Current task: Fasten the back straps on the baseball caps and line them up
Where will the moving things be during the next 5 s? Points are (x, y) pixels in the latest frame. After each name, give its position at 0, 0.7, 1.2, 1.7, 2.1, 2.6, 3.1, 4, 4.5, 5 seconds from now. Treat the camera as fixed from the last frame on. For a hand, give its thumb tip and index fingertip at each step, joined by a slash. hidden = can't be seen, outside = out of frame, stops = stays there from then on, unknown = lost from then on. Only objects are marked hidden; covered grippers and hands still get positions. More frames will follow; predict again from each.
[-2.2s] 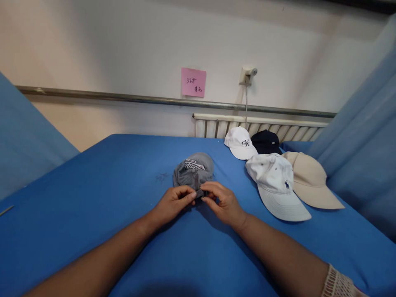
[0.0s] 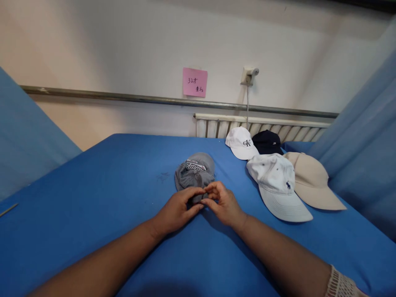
left hand: (204, 206)/(208, 195) (202, 205)/(202, 198) (200, 203)/(198, 197) (200, 198)/(203, 194) (199, 195)/(197, 187) (200, 196)/(197, 192) (201, 197)/(197, 200) (198, 193)/(194, 199) (199, 192)/(196, 193) (201, 199)/(197, 202)
right hand: (203, 200)/(206, 192) (204, 200)/(207, 200) (210, 193)/(212, 191) (209, 195)/(208, 188) (204, 201)/(199, 187) (202, 199)/(197, 190) (203, 204)/(199, 199) (201, 202)/(200, 195) (200, 204)/(199, 196) (203, 202)/(200, 194)

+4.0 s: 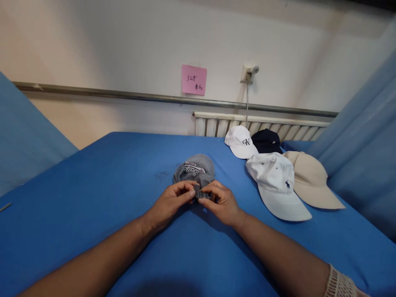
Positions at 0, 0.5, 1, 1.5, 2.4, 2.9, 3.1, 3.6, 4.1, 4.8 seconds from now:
left hand: (197, 192)/(192, 198) (198, 192)/(194, 192) (200, 199)/(195, 201) (198, 199)/(189, 201) (200, 199)/(193, 203) (200, 200)/(193, 206) (200, 199)/(194, 204) (199, 197)/(194, 202) (199, 194)/(197, 198) (198, 194)/(197, 196)

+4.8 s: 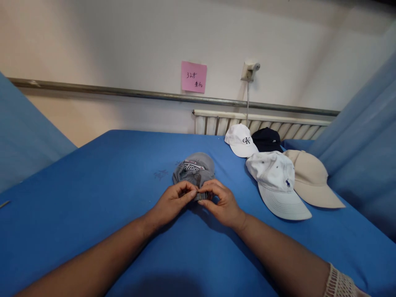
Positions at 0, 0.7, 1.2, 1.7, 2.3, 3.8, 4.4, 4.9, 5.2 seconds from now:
left hand: (198, 193)/(197, 195) (199, 198)/(197, 191) (199, 201)/(202, 194) (199, 201)/(201, 194) (199, 204)/(201, 200) (200, 202)/(203, 193) (199, 200)/(196, 204) (197, 199)/(199, 201) (198, 197)/(198, 202)
right hand: (200, 203)/(198, 193) (205, 198)/(205, 189) (204, 200)/(202, 196) (206, 196)/(204, 195) (204, 197)/(203, 195) (208, 198)/(204, 196) (207, 198)/(204, 196) (206, 199)/(203, 197) (205, 200)/(203, 198)

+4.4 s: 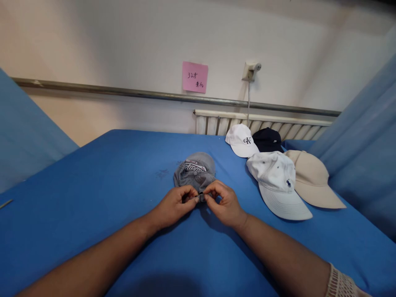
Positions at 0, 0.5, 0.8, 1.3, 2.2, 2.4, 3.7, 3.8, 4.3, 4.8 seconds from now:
gray baseball cap with white lettering: (195, 173) (195, 173) (195, 173) (195, 174) (196, 181) (196, 180) (193, 191) (193, 191) (192, 192) (191, 205)
left hand: (200, 200)/(197, 204) (198, 198)/(200, 201) (198, 197)/(198, 201) (199, 198)/(196, 203) (191, 198)/(191, 192) (187, 202)/(192, 199) (182, 200)/(185, 200) (182, 200)/(184, 200) (180, 189)/(184, 187) (179, 186)/(184, 183)
right hand: (208, 197)/(205, 195) (207, 198)/(204, 197) (206, 199)/(203, 198) (204, 203)/(202, 205) (211, 191)/(209, 182) (209, 192)/(208, 187) (213, 191)/(206, 186) (212, 192)/(204, 185) (213, 193)/(204, 191) (216, 194)/(211, 182)

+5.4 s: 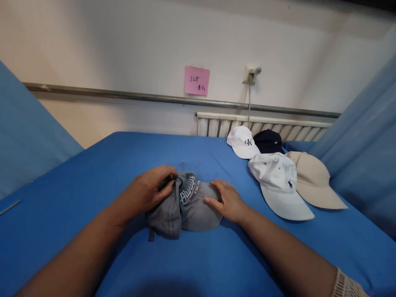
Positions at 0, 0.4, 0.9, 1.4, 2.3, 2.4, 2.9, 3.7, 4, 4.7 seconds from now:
gray baseball cap with white lettering: (186, 203) (188, 208) (204, 231) (213, 207) (211, 219) (211, 224) (212, 222) (203, 236) (203, 235) (204, 227)
left hand: (173, 183)/(178, 178) (176, 183)/(182, 177) (193, 202)/(205, 197) (191, 191)/(193, 189) (191, 188)/(194, 192) (192, 189)/(193, 196) (197, 198)/(192, 203) (195, 199)/(202, 196) (191, 201)/(206, 195) (193, 198)/(202, 192)
right hand: (205, 199)/(209, 184) (198, 219)/(201, 198) (203, 203)/(202, 190) (219, 183)/(221, 183) (215, 186)/(220, 193) (216, 185)/(220, 194) (216, 185)/(219, 193) (208, 198)/(206, 202) (211, 205)/(204, 200) (224, 186)/(221, 184)

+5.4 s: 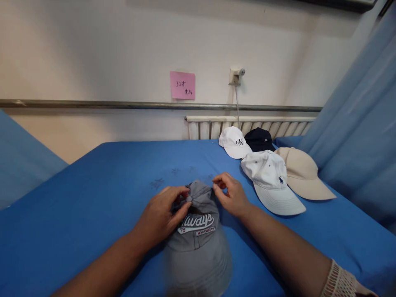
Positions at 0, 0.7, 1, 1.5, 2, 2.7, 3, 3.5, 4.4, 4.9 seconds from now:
left hand: (187, 203)/(190, 193) (179, 199)/(190, 192) (177, 198)/(178, 199) (177, 192)/(179, 196) (189, 214)/(191, 217) (186, 211)/(185, 213) (176, 193)/(175, 196) (181, 192)/(179, 196) (183, 198)/(182, 197) (189, 204)/(190, 208)
right hand: (215, 188)/(212, 185) (200, 212)/(194, 204) (201, 209)/(196, 202) (203, 204)/(196, 201) (198, 210)/(191, 209) (200, 210)/(193, 209) (202, 207)/(196, 202) (206, 198)/(202, 194) (205, 200)/(201, 195) (200, 204)/(198, 199)

